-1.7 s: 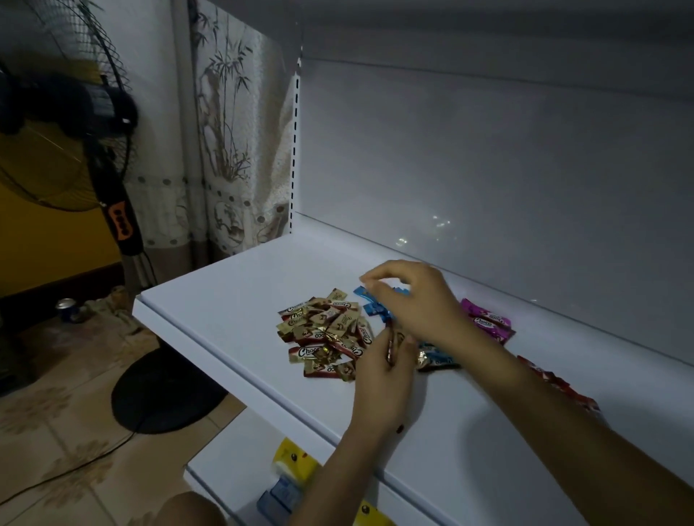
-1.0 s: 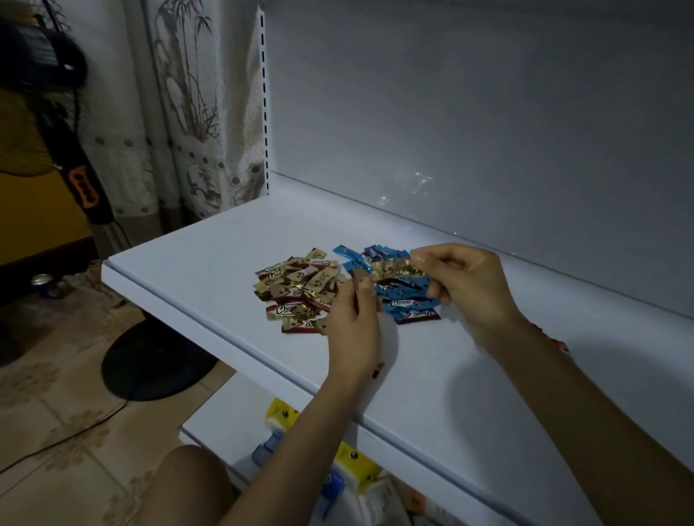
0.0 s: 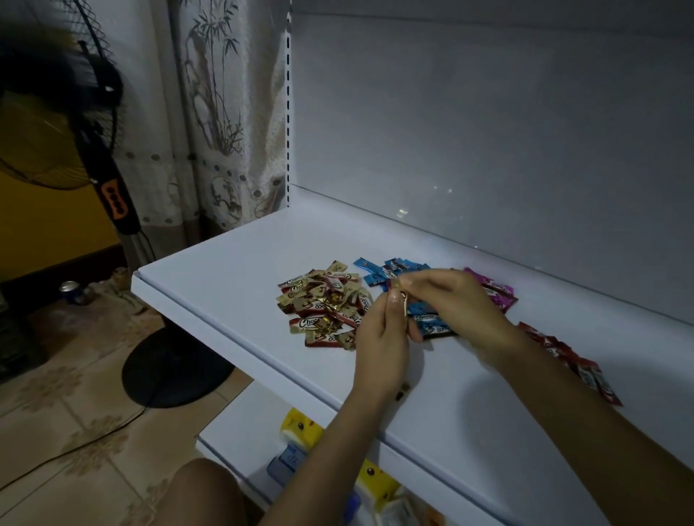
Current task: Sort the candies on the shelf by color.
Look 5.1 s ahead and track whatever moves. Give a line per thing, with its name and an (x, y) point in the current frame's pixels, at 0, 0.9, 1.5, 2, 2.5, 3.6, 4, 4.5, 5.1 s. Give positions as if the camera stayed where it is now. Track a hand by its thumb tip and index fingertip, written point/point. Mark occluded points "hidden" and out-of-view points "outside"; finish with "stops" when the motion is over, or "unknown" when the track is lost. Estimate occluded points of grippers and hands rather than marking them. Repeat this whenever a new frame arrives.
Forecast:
gold candy: (399, 297) (344, 271) hidden hidden hidden hidden hidden hidden hidden
gold candy: hidden hidden (368, 344) (367, 265) (339, 266) hidden hidden hidden hidden
left hand: (391, 292)/(417, 320) (355, 291)/(412, 321) (315, 279)/(368, 276) (384, 338)/(352, 256) (381, 334)/(344, 266) outside outside outside outside
right hand: (402, 277)/(394, 278) (352, 264)/(345, 266) (373, 363)/(381, 336) (368, 267)/(373, 259) (350, 261)/(346, 263) outside outside outside outside

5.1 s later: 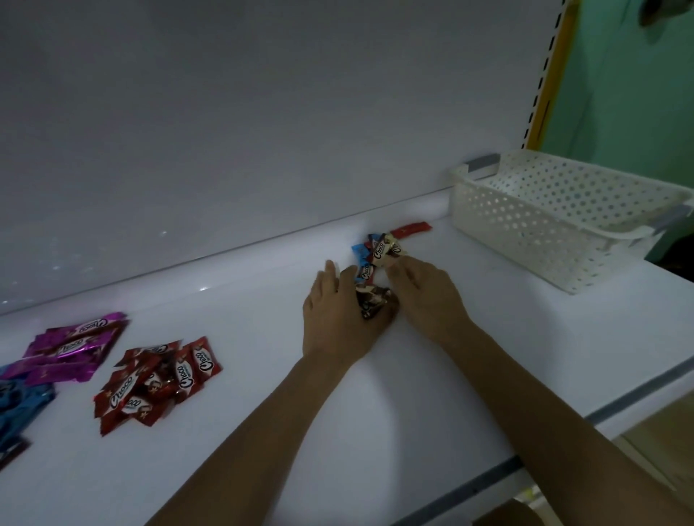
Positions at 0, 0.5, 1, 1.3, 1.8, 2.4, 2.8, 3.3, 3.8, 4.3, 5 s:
handful of gold and blue candies: (373, 298) (378, 293) (322, 275) (321, 278) (291, 285) (245, 302) outside outside outside outside outside
gold candy: hidden hidden hidden (390, 307) (406, 300) (284, 283) outside outside hidden hidden hidden
left hand: (392, 303)/(354, 264) (372, 293)/(368, 262) (327, 266)/(332, 270) (328, 268)/(331, 268) (296, 266)/(306, 273) (254, 277)/(279, 290) outside outside outside outside outside
right hand: (390, 259)/(386, 279) (393, 251)/(385, 272) (360, 291)/(369, 297) (370, 317)/(369, 298) (382, 292)/(403, 279) (287, 279)/(272, 279) outside outside outside outside outside

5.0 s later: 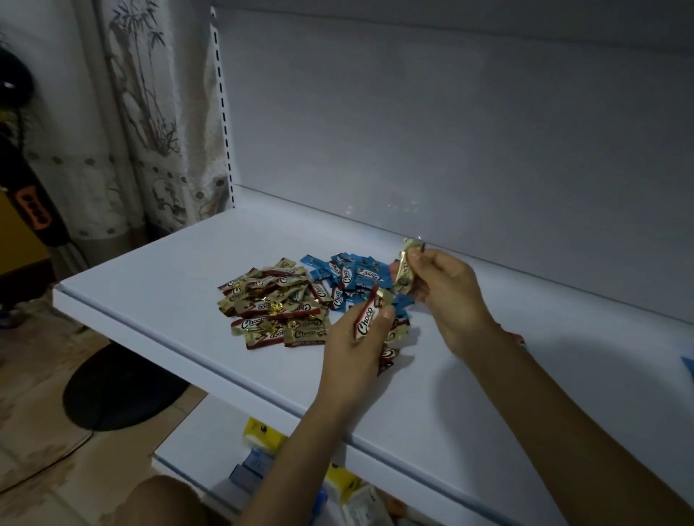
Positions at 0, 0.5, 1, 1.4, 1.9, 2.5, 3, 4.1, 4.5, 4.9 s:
handful of gold and blue candies: (375, 321) (316, 313) (238, 280) (233, 277) (207, 266) (230, 263) (278, 274) (190, 280) (213, 278) (230, 293)
gold candy: (408, 266) (309, 236) hidden hidden hidden hidden hidden hidden hidden hidden
gold candy: hidden hidden (273, 283) (266, 278) (252, 260) hidden hidden hidden hidden hidden
left hand: (389, 307)/(400, 308) (322, 289)/(334, 283) (243, 258)/(264, 266) (238, 257)/(255, 261) (211, 245)/(232, 254) (219, 241)/(250, 250) (264, 247)/(307, 250) (195, 261)/(211, 263) (210, 275)/(235, 270) (247, 275)/(262, 279)
right hand: (409, 255)/(396, 262) (316, 238)/(318, 237) (280, 280)/(276, 279) (267, 281)/(261, 277) (268, 247)/(254, 242) (225, 280)/(235, 266) (277, 262)/(279, 259) (230, 251)/(237, 269) (266, 265)/(262, 259) (244, 237)/(247, 252)

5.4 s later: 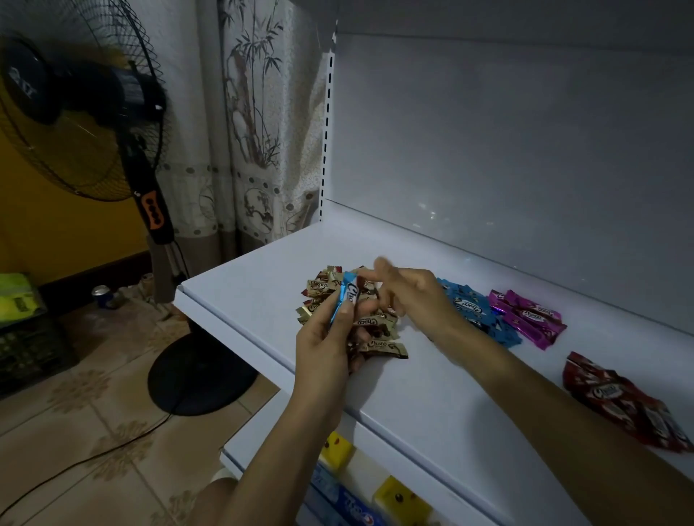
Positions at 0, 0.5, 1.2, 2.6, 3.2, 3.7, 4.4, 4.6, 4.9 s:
handful of gold and blue candies: (347, 295) (440, 327) (437, 366) hidden hidden hidden hidden hidden hidden
handful of red, gold and blue candies: hidden hidden hidden outside outside outside outside outside (514, 325)
left hand: (352, 300)/(363, 283) (459, 323)/(441, 295) (430, 323)/(449, 309) outside outside outside outside outside (518, 314)/(528, 314)
right hand: (372, 264)/(359, 287) (453, 307)/(451, 310) (437, 384)/(438, 351) outside outside outside outside outside (643, 343)/(601, 318)

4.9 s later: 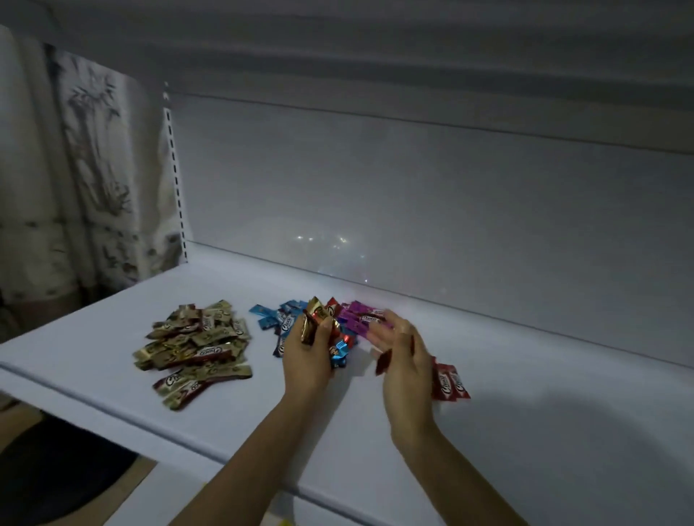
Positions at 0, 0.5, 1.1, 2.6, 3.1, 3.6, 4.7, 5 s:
handful of red, gold and blue candies: (327, 328) (331, 345) (346, 358) (357, 369) (344, 370) (224, 386) (223, 364) (283, 352)
red candy: (384, 361) (405, 330) hidden hidden hidden hidden hidden hidden
red candy: hidden hidden (365, 381) (420, 352) hidden hidden hidden hidden
gold candy: hidden hidden hidden hidden (395, 330) (214, 317) hidden hidden
left hand: (329, 318)/(334, 317) (335, 330)/(339, 321) (347, 339)/(356, 338) (369, 355)/(369, 369) (343, 328)/(361, 335) (205, 334)/(234, 366) (206, 335)/(230, 344) (294, 355)/(290, 335)
right hand: (398, 322)/(379, 310) (401, 303)/(381, 314) (362, 353)/(370, 359) (404, 342)/(420, 361) (411, 328)/(401, 329) (230, 312)/(225, 299) (214, 347)/(215, 335) (297, 333)/(295, 330)

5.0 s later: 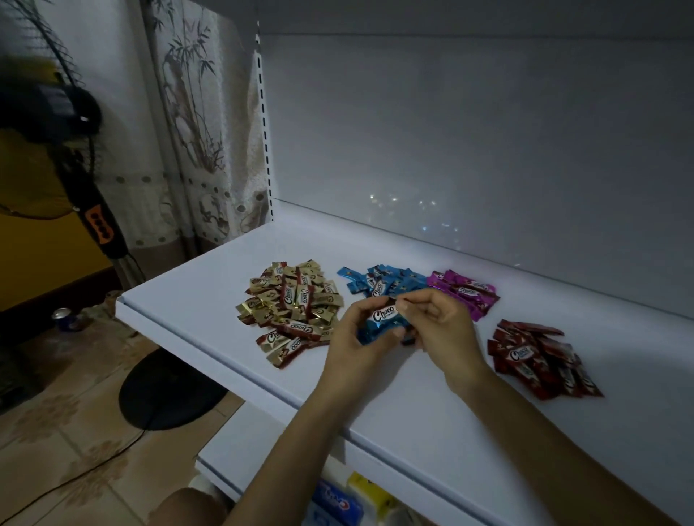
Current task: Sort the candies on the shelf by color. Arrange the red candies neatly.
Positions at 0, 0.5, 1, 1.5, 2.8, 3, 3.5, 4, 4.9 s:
bunch of red candies: (540, 359) (540, 359) (540, 359) (560, 371) (630, 404) (620, 402) (621, 393) (653, 432) (626, 366)
left hand: (395, 326)/(390, 304) (383, 330)/(388, 302) (402, 326)/(380, 285) (554, 422)/(526, 335) (616, 395)/(594, 372) (606, 394)/(594, 369) (624, 402)/(615, 352) (687, 498)/(645, 363) (628, 363)/(618, 341)
right hand: (398, 303)/(395, 299) (416, 294)/(406, 301) (420, 331)/(412, 321) (574, 396)/(579, 370) (633, 366)/(613, 364) (617, 368)/(604, 357) (628, 395)/(614, 371) (648, 395)/(631, 381) (643, 356)/(622, 335)

